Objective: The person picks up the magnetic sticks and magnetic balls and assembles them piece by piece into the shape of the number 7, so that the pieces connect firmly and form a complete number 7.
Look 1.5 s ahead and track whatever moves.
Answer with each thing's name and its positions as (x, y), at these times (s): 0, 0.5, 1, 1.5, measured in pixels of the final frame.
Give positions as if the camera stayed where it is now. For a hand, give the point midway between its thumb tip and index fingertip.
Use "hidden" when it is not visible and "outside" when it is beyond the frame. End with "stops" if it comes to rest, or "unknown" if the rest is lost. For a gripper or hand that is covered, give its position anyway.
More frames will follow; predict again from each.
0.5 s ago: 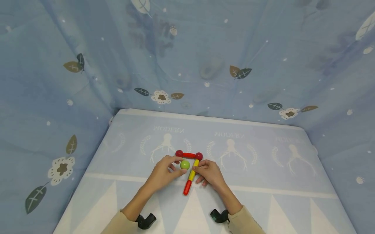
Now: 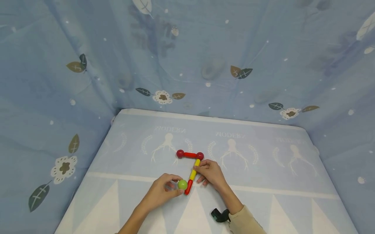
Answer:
green magnetic ball: (183, 185) (182, 196) (184, 198) hidden
left hand: (181, 186) (181, 199) (182, 201) unknown

